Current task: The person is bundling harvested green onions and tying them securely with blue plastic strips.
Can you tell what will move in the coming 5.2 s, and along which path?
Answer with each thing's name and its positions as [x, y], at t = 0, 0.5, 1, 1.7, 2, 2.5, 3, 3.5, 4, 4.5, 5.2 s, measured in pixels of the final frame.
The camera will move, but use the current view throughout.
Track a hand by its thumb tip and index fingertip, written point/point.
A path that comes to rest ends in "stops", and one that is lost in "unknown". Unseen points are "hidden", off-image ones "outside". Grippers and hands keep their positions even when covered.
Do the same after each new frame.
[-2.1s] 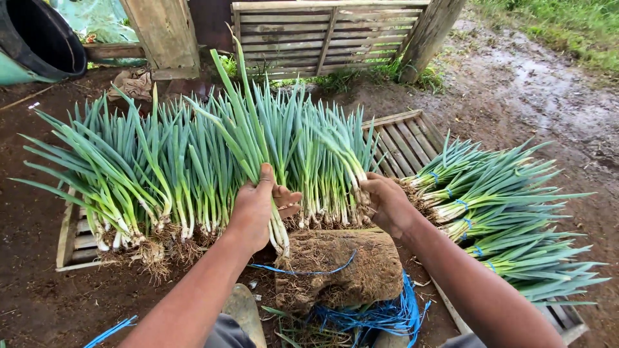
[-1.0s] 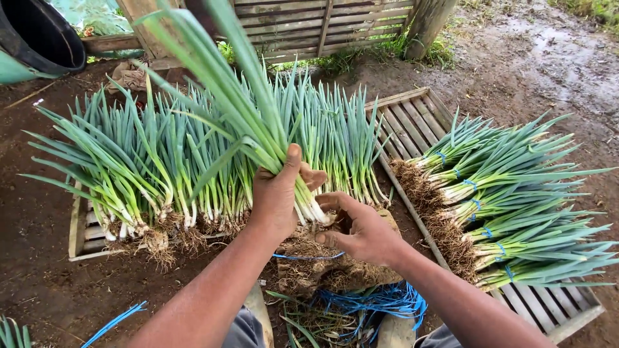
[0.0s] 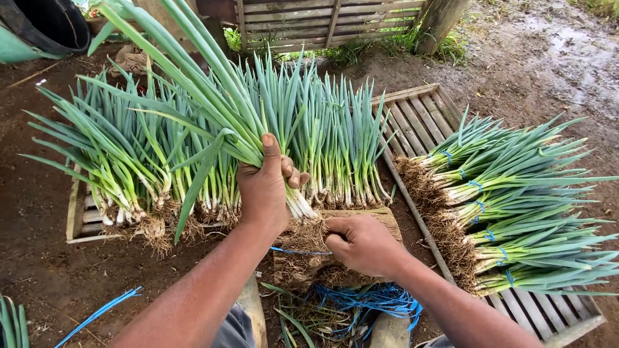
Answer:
bunch of green onions: [232, 130] [179, 121] [221, 133] [192, 137] [202, 131] [183, 133] [206, 134] [215, 130] [258, 129] [342, 205] [349, 201]
left hand: [267, 135]/[277, 147] [212, 121]/[232, 134] [262, 139]/[271, 148] [215, 131]/[237, 149] [233, 130]/[248, 149] [211, 127]/[234, 141] [243, 131]/[257, 139] [248, 132]/[261, 142] [297, 148]/[298, 157] [306, 239]/[318, 223] [348, 248]/[342, 238]
right hand: [337, 236]/[325, 242] [337, 260]/[336, 258] [325, 222]/[322, 225] [307, 242]/[318, 214] [308, 234]/[317, 249] [299, 265]/[313, 262] [309, 241]/[302, 249] [311, 240]/[318, 246] [308, 265]/[308, 249] [312, 208]/[318, 227] [351, 171]/[354, 172]

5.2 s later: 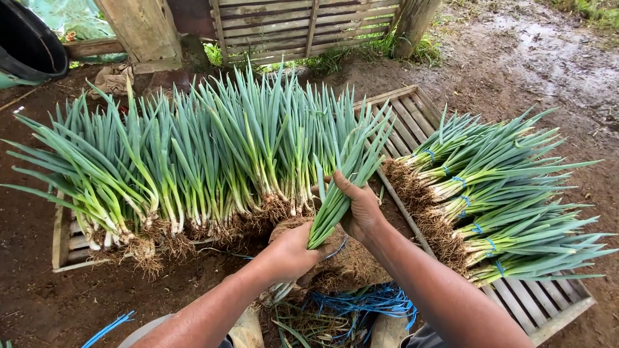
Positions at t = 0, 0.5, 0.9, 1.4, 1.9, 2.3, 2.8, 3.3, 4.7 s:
bunch of green onions: [334, 205] [319, 200] [296, 183] [233, 178] [206, 173] [190, 164] [233, 166] [275, 197] [332, 198]
small clump of green onions: hidden hidden hidden hidden [267, 159] [275, 140] [326, 124] hidden hidden
left hand: [334, 251]/[329, 242] [325, 251]/[319, 246] [309, 212]/[299, 225] [238, 194]/[235, 210] [210, 176]/[222, 199] [189, 164]/[220, 182] [222, 174]/[263, 179] [280, 217]/[312, 208] [329, 232]/[344, 228]
right hand: [334, 176]/[338, 176] [314, 171]/[323, 151] [289, 154]/[297, 136] [302, 130]/[309, 134] [261, 204]/[272, 200] [299, 176]/[299, 174] [340, 190]/[338, 182] [342, 269]/[340, 246] [340, 247]/[341, 223]

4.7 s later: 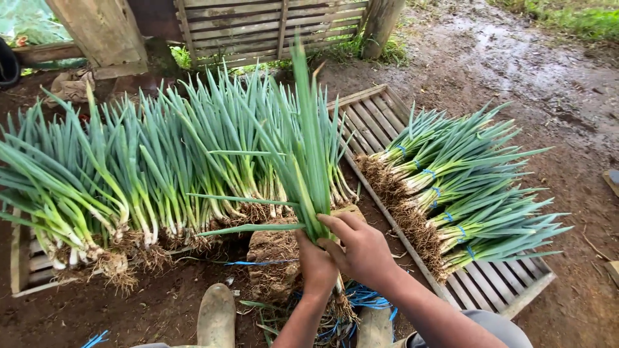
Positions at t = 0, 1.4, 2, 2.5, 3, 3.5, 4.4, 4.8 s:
bunch of green onions: [309, 193] [316, 193] [319, 192] [321, 211] [267, 208] [256, 214] [268, 236] [259, 239]
left hand: [309, 227]/[323, 222] [334, 231]/[335, 223] [339, 238]/[329, 221] [344, 253]/[338, 238] [306, 231]/[308, 230] [297, 231]/[293, 217] [307, 239]/[301, 247] [290, 242]/[290, 241]
right hand: [320, 240]/[319, 216] [328, 224]/[326, 223] [330, 216]/[331, 215] [279, 294]/[281, 281] [317, 276]/[327, 231] [309, 288]/[316, 274] [323, 283]/[323, 259] [317, 279]/[309, 254]

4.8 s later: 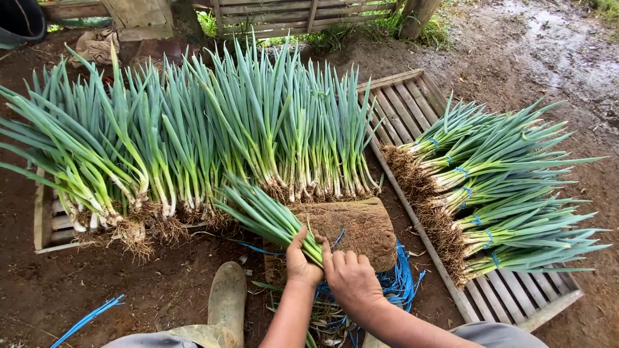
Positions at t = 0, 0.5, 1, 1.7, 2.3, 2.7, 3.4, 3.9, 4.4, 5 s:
bunch of green onions: [276, 222] [259, 207] [254, 207] [242, 204] [257, 197] [259, 200] [210, 207] [211, 204] [215, 203] [229, 199]
single green onion: hidden hidden hidden hidden hidden hidden hidden [293, 141] [299, 141] [309, 135]
left hand: [307, 229]/[307, 227] [303, 225]/[299, 222] [298, 224]/[291, 224] [287, 222]/[282, 219] [291, 212]/[293, 212] [286, 219]/[302, 209] [256, 224]/[253, 218] [257, 221]/[258, 214] [261, 222]/[261, 215] [272, 221]/[271, 211]
right hand: [332, 269]/[326, 244] [328, 274]/[315, 242] [309, 233]/[309, 223] [294, 176]/[299, 176] [315, 207]/[320, 198] [311, 264]/[318, 252] [304, 207]/[307, 215] [288, 180]/[292, 185] [294, 181]/[302, 175] [314, 186]/[306, 177]

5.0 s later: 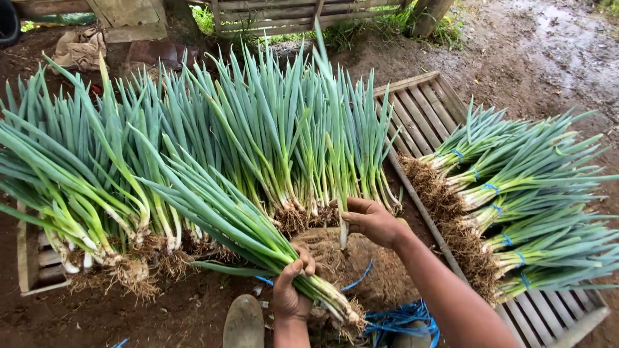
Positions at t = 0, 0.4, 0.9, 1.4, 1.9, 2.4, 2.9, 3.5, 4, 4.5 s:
bunch of green onions: [250, 237] [276, 252] [297, 256] [314, 236] [293, 230] [310, 234] [321, 236] [342, 246] [331, 244] [315, 240]
blue plastic strip: [348, 286] [348, 286] [348, 286] [348, 286] [348, 286] [324, 283] [356, 264] [398, 303] [399, 306] [387, 317]
left hand: [300, 263]/[297, 248] [317, 289]/[321, 250] [351, 310]/[348, 277] [379, 289]/[370, 283] [335, 290]/[311, 270] [319, 305]/[303, 284] [357, 291]/[347, 280] [383, 293]/[376, 291] [378, 287]/[377, 293] [367, 280]/[361, 272]
right hand: [344, 217]/[332, 205] [358, 307]/[342, 286] outside/[363, 317] outside/[369, 325] [386, 308]/[387, 312] [342, 287]/[341, 274] [378, 275]/[373, 271] [425, 316]/[427, 312] [441, 321]/[444, 320] [412, 347]/[416, 342]

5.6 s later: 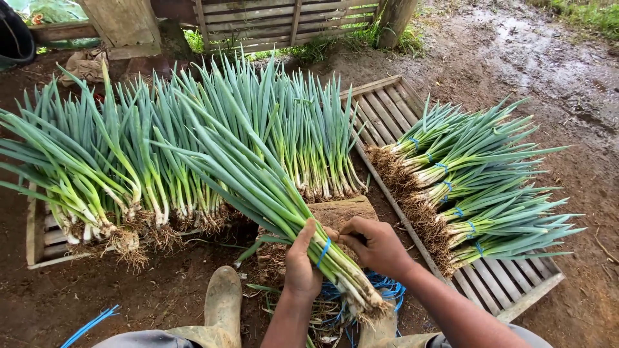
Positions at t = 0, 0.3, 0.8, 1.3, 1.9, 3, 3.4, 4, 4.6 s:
bunch of green onions: [276, 203] [295, 199] [296, 198] [307, 214] stops
blue plastic strip: [324, 251] [326, 259] [320, 263] [321, 272] [321, 274] [307, 255] [304, 257] [306, 253] [309, 253]
left hand: [314, 222]/[333, 233] [328, 229]/[339, 226] [320, 224]/[332, 242] [331, 246]/[322, 254] [333, 249]/[323, 256] [299, 256]/[300, 247] [292, 260]/[298, 261] [293, 256]/[294, 256] [291, 256]/[296, 255]
right hand: [340, 240]/[341, 238] [337, 244]/[342, 243] [340, 264]/[335, 261] [337, 262]/[334, 254] [336, 261]/[335, 255] [314, 255]/[312, 254] [317, 257]/[317, 255] [326, 256]/[323, 256] [332, 255]/[328, 253]

